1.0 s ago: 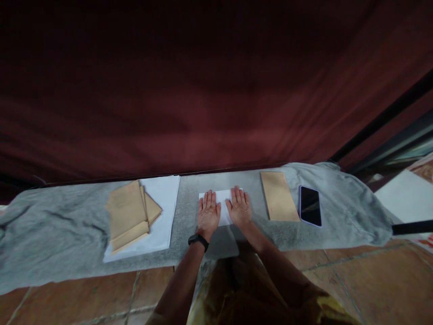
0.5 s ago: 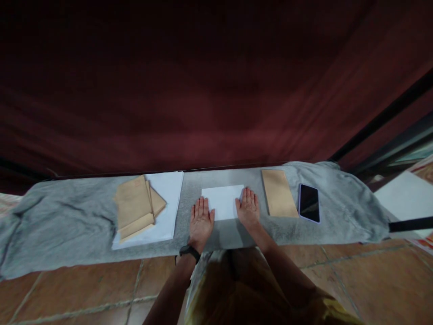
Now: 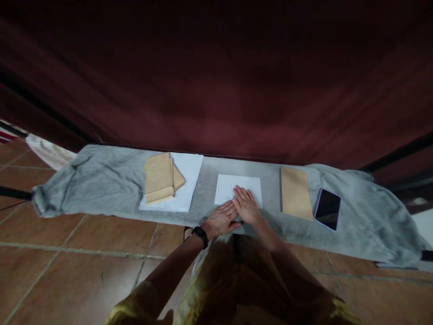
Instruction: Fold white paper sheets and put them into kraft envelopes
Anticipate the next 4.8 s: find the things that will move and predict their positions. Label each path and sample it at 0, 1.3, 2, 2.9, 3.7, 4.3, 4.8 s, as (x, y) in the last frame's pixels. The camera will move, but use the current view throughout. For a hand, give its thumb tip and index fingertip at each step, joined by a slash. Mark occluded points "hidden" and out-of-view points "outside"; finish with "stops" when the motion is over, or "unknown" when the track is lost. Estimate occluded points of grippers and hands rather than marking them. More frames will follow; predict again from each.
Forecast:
folded white paper sheet: (238, 191) (240, 191) (240, 190) (241, 192) (241, 203) stops
left hand: (240, 225)/(241, 210) (235, 217)/(239, 207) (235, 192)/(232, 180) (222, 197)/(222, 194) (219, 208)/(220, 201) (219, 210)/(220, 202) (239, 218)/(241, 203)
right hand: (234, 199)/(233, 190) (241, 219)/(239, 206) (241, 219)/(240, 206) (262, 202)/(262, 195) (265, 212)/(262, 205) (264, 213)/(264, 203) (247, 215)/(247, 201)

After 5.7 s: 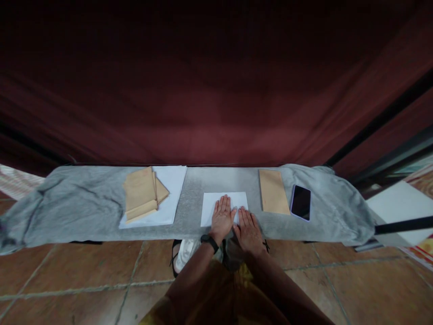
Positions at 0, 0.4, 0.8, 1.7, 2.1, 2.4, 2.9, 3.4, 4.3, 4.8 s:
left hand: (233, 210)/(230, 198) (222, 207)/(220, 196) (219, 208)/(220, 197) (220, 205)/(213, 195) (213, 210)/(205, 200) (229, 224)/(226, 209) (226, 232)/(227, 216) (214, 245)/(211, 226) (232, 231)/(232, 217) (230, 210)/(229, 200)
right hand: (236, 226)/(238, 211) (234, 220)/(234, 207) (222, 205)/(221, 197) (238, 204)/(245, 194) (239, 205)/(245, 195) (241, 204)/(247, 194) (229, 232)/(231, 216) (240, 238)/(240, 220) (229, 210)/(227, 201) (234, 206)/(235, 196)

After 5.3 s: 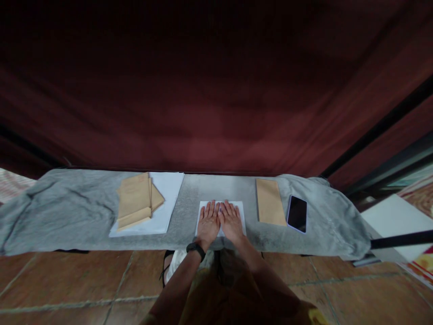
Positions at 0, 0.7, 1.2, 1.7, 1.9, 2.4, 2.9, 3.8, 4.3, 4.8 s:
left hand: (217, 216)/(219, 205) (211, 217)/(204, 205) (229, 232)/(227, 216) (223, 242)/(226, 225) (226, 236)/(226, 221) (228, 217)/(226, 204) (228, 251)/(228, 231) (227, 259)/(228, 239) (219, 251)/(219, 230) (213, 237)/(206, 221)
right hand: (222, 214)/(223, 205) (234, 215)/(239, 204) (239, 220)/(243, 208) (229, 241)/(229, 225) (230, 243)/(228, 228) (229, 246)/(226, 231) (230, 233)/(224, 223) (226, 239)/(223, 225) (232, 245)/(236, 227) (238, 246)/(242, 228)

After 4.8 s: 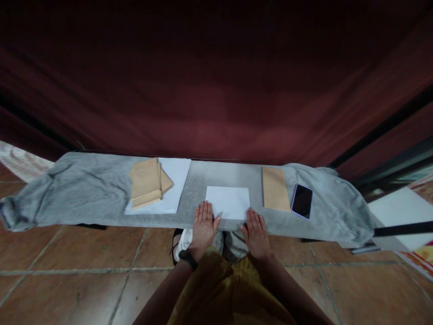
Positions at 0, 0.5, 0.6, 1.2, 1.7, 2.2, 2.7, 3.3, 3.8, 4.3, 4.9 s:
folded white paper sheet: (227, 202) (227, 202) (227, 202) (227, 202) (226, 202) (227, 202) (217, 178) (221, 199) (222, 202) (221, 191) (223, 197)
left hand: (219, 219)/(212, 204) (240, 214)/(238, 201) (236, 210)/(236, 198) (222, 201)/(219, 189) (208, 205)/(204, 196) (209, 204)/(208, 202) (210, 198)/(212, 196) (207, 222)/(220, 214) (207, 220)/(217, 209) (207, 202)/(210, 200) (210, 204)/(204, 192)
right hand: (242, 227)/(247, 212) (245, 223)/(245, 210) (241, 217)/(239, 204) (235, 202)/(239, 191) (244, 206)/(249, 194) (245, 206)/(249, 194) (249, 206)/(249, 196) (247, 206)/(243, 196) (221, 204)/(216, 198) (239, 202)/(232, 201) (237, 204)/(236, 207)

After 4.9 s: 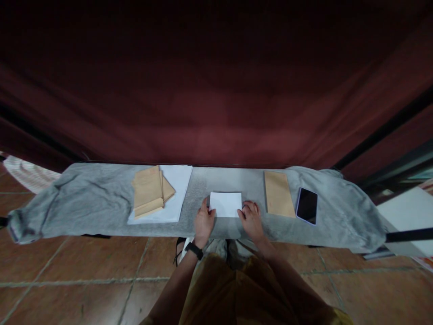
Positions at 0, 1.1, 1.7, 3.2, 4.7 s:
folded white paper sheet: (225, 204) (227, 204) (227, 204) (228, 210) (229, 212)
left hand: (213, 211)/(206, 199) (213, 210)/(210, 198) (215, 207)/(211, 199) (215, 218)/(217, 209) (225, 216)/(219, 203)
right hand: (240, 211)/(239, 213) (241, 208)/(243, 199) (243, 216)/(242, 204) (226, 229)/(225, 215) (240, 227)/(240, 213)

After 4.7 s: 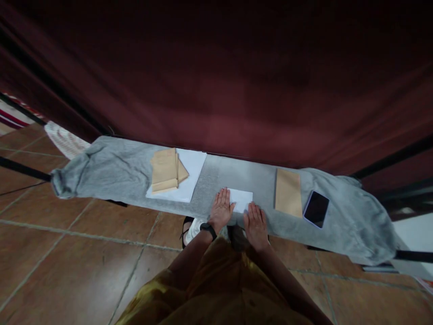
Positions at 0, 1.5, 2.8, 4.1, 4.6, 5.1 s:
left hand: (233, 204)/(229, 191) (247, 205)/(245, 194) (232, 203)/(229, 191) (245, 206)/(241, 193) (235, 204)/(230, 190) (229, 205)/(231, 192)
right hand: (246, 217)/(247, 204) (248, 208)/(248, 196) (238, 210)/(243, 198) (248, 213)/(251, 201) (245, 210)/(251, 199) (232, 202)/(235, 192)

